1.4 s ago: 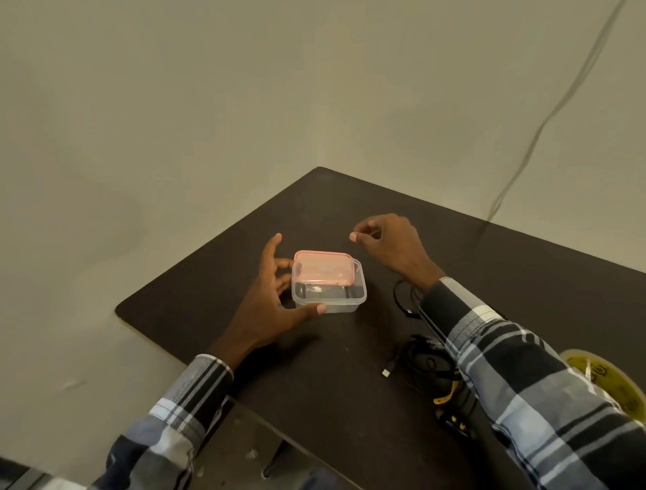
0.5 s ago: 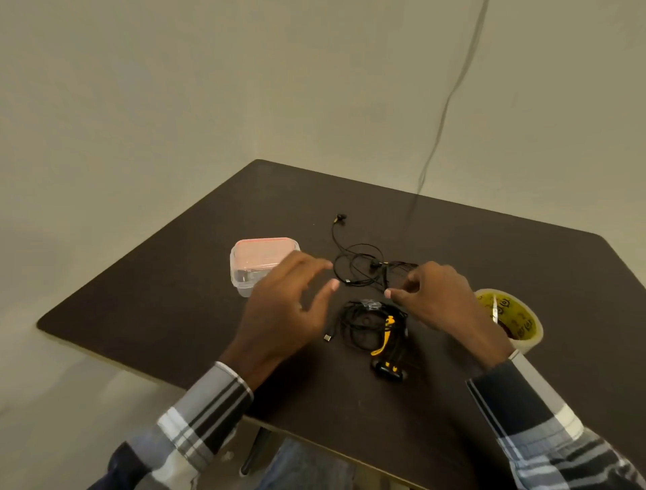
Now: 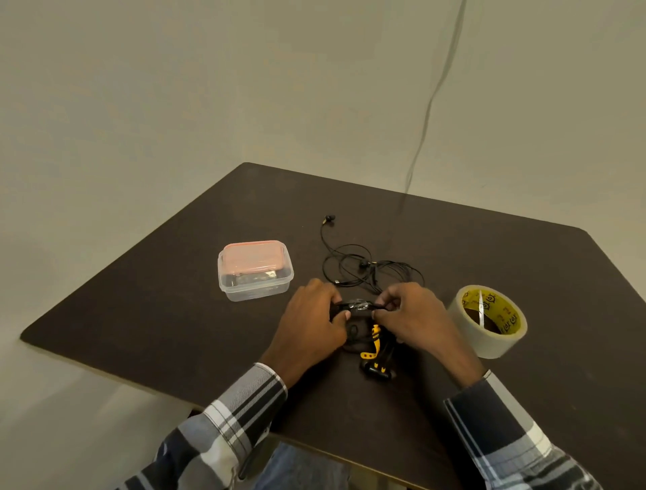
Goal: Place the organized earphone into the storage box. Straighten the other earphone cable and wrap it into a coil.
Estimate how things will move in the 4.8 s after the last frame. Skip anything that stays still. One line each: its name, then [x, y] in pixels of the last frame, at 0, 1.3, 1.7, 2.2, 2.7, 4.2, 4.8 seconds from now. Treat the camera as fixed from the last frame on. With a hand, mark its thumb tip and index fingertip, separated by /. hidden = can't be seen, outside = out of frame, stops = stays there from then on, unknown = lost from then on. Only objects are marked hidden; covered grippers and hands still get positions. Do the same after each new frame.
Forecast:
coiled black and yellow earphones with taped bundle: [365, 328] [230, 211] [246, 246] [249, 259] [250, 272] [256, 275] [256, 275]
left hand: [349, 310]/[340, 300] [230, 227]/[229, 210] [239, 254]/[237, 238] [236, 251]/[231, 247] [239, 257]/[229, 252] [363, 270]/[360, 264] [349, 271]/[348, 266]
right hand: [372, 311]/[374, 309] [262, 192]/[252, 185] [277, 234]/[270, 232] [269, 251]/[271, 244] [275, 267]/[272, 263] [381, 282]/[383, 276] [399, 284]/[398, 287]

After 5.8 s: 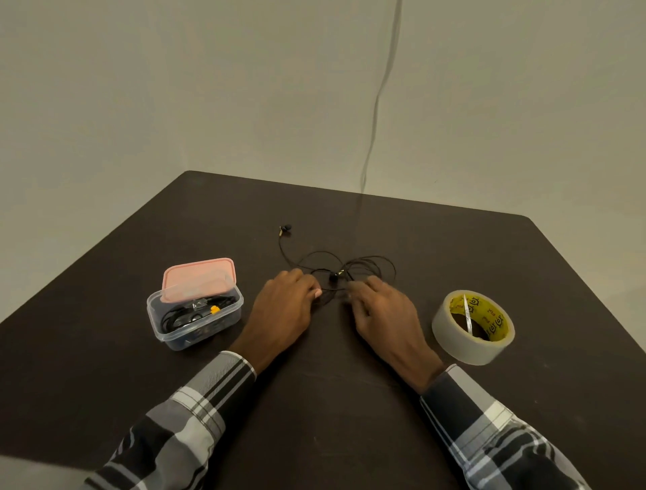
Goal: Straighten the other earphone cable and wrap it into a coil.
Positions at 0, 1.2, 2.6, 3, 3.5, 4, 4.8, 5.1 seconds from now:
black earphones with thin cable: [340, 273] [360, 265] [420, 168] [447, 228] [421, 167] [424, 151] [386, 173] [451, 170]
left hand: [316, 281]/[318, 284] [360, 219]/[361, 197] [282, 150]/[291, 150] [362, 171]/[354, 154] [319, 140]/[326, 136] [357, 156]/[342, 130] [332, 154]/[313, 138] [323, 188]/[261, 188]
right hand: [352, 297]/[348, 287] [366, 203]/[359, 208] [435, 168]/[437, 179] [412, 155]/[416, 163] [421, 167]/[421, 180] [425, 149]/[424, 166] [432, 184]/[431, 193] [451, 155]/[449, 164]

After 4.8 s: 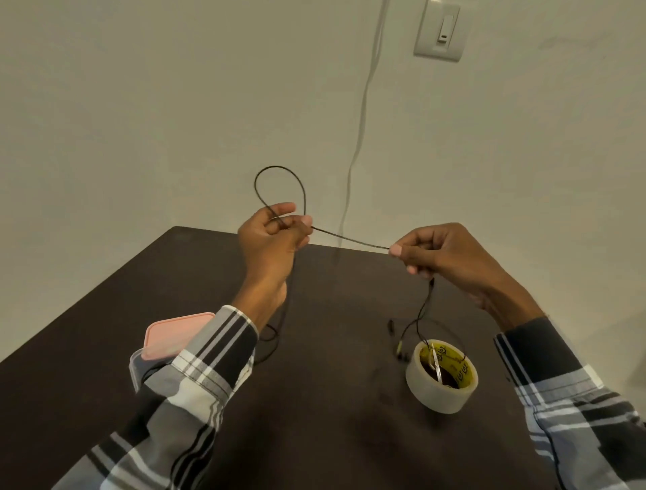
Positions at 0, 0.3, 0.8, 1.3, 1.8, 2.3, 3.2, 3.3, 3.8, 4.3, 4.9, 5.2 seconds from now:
black earphones with thin cable: [353, 240] [404, 239] [378, 283] [374, 288] [356, 268] [366, 236] [333, 214] [334, 213] [371, 234] [333, 219] [372, 264] [384, 246]
left hand: [309, 222]/[294, 208] [302, 249]/[246, 247] [374, 327]/[365, 221] [338, 198]/[354, 217] [343, 232]/[342, 220] [351, 215]/[355, 229] [315, 178]/[326, 190] [319, 184]/[329, 198] [362, 204]/[355, 209] [294, 179]/[293, 190] [371, 249]/[371, 257] [373, 237]/[365, 246]
right hand: [392, 248]/[393, 255] [405, 225]/[405, 232] [358, 215]/[361, 223] [365, 236]/[363, 238] [378, 251]/[375, 246] [376, 257]/[375, 257] [395, 272]/[392, 274] [399, 281]/[390, 272] [372, 244]/[363, 246] [395, 259]/[388, 262] [393, 256]/[382, 263] [403, 259]/[387, 263]

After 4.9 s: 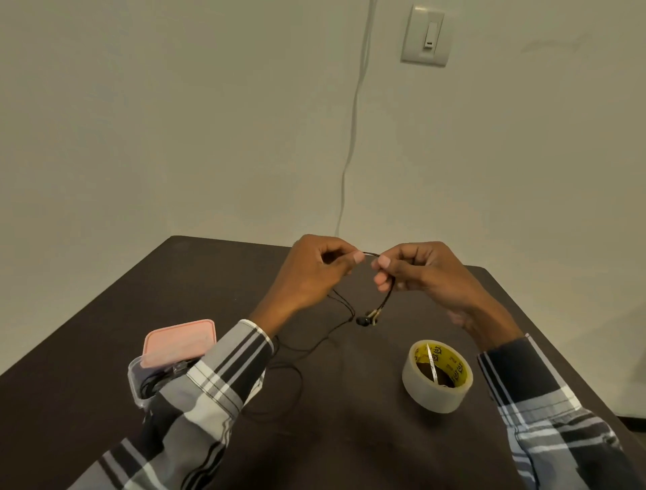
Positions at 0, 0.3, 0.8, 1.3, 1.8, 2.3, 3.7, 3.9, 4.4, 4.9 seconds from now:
black earphones with thin cable: [363, 268] [373, 249] [386, 246] [389, 240] [375, 275] [353, 276] [373, 282] [395, 288] [417, 255] [374, 288]
left hand: [362, 253]/[363, 260] [363, 241]/[356, 250] [377, 223]/[371, 228] [356, 248]/[354, 265] [358, 278]/[350, 290] [360, 243]/[343, 267] [378, 249]/[365, 271] [362, 226]/[349, 254] [367, 286]/[364, 308] [369, 274]/[353, 294]
right hand: [383, 259]/[373, 267] [392, 262]/[378, 266] [381, 253]/[362, 269] [436, 222]/[427, 204] [373, 251]/[358, 254] [350, 292]/[334, 300] [363, 288]/[349, 299] [401, 274]/[379, 293] [448, 217]/[424, 216] [358, 282]/[348, 294]

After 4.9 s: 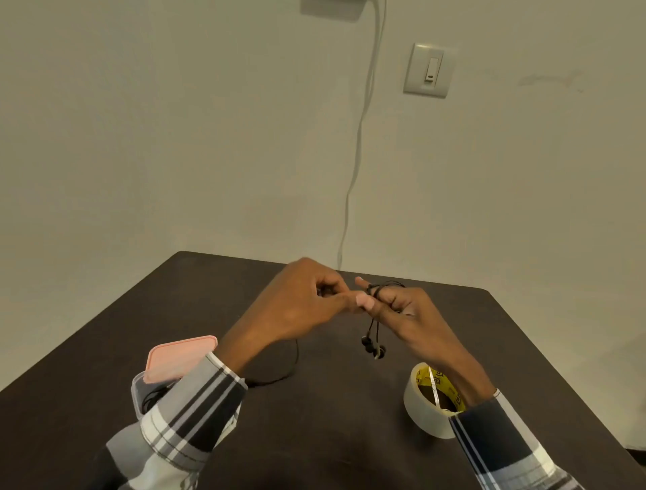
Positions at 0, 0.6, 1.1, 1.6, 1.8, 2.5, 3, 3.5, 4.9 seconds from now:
black earphones with thin cable: [376, 308] [383, 316] [399, 292] [361, 323] [354, 341] [364, 327] [364, 318] [370, 317] [358, 320]
left hand: [371, 295]/[355, 313] [362, 271]/[356, 294] [364, 324]/[363, 343] [350, 273]/[342, 296] [354, 256]/[344, 282] [360, 330]/[375, 330] [344, 326]/[356, 320] [350, 355]/[351, 343] [361, 339]/[361, 339]
right hand: [360, 302]/[350, 314] [393, 296]/[371, 316] [408, 262]/[384, 267] [353, 323]/[337, 331] [348, 344]/[333, 359] [379, 312]/[375, 329] [384, 297]/[380, 303] [394, 296]/[394, 309] [377, 311]/[377, 327]

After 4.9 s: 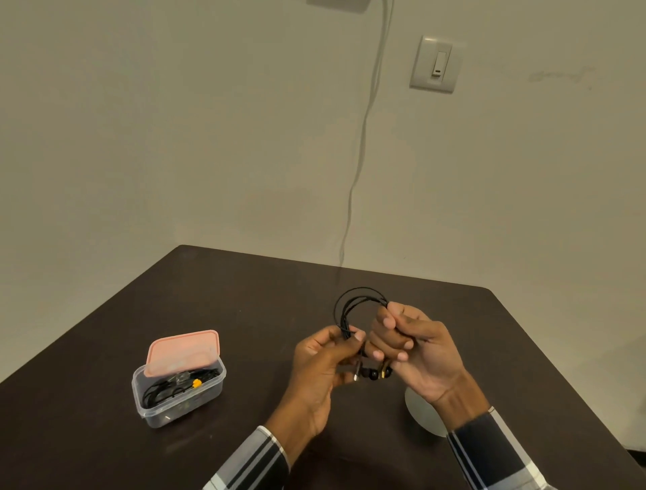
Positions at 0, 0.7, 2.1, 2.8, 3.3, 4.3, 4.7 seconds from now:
black earphones with thin cable: [361, 317] [365, 321] [367, 313] [350, 332] [345, 336] [334, 358] [340, 366]
left hand: [364, 336]/[364, 336] [345, 349]/[341, 361] [352, 361]/[360, 357] [356, 352]/[364, 339] [339, 346]/[346, 347] [317, 363]/[321, 357] [334, 384]/[340, 382]
right hand: [382, 309]/[381, 324] [392, 305]/[389, 320] [393, 296]/[389, 312] [363, 319]/[362, 338] [368, 323]/[367, 342] [351, 349]/[348, 336] [356, 350]/[347, 338]

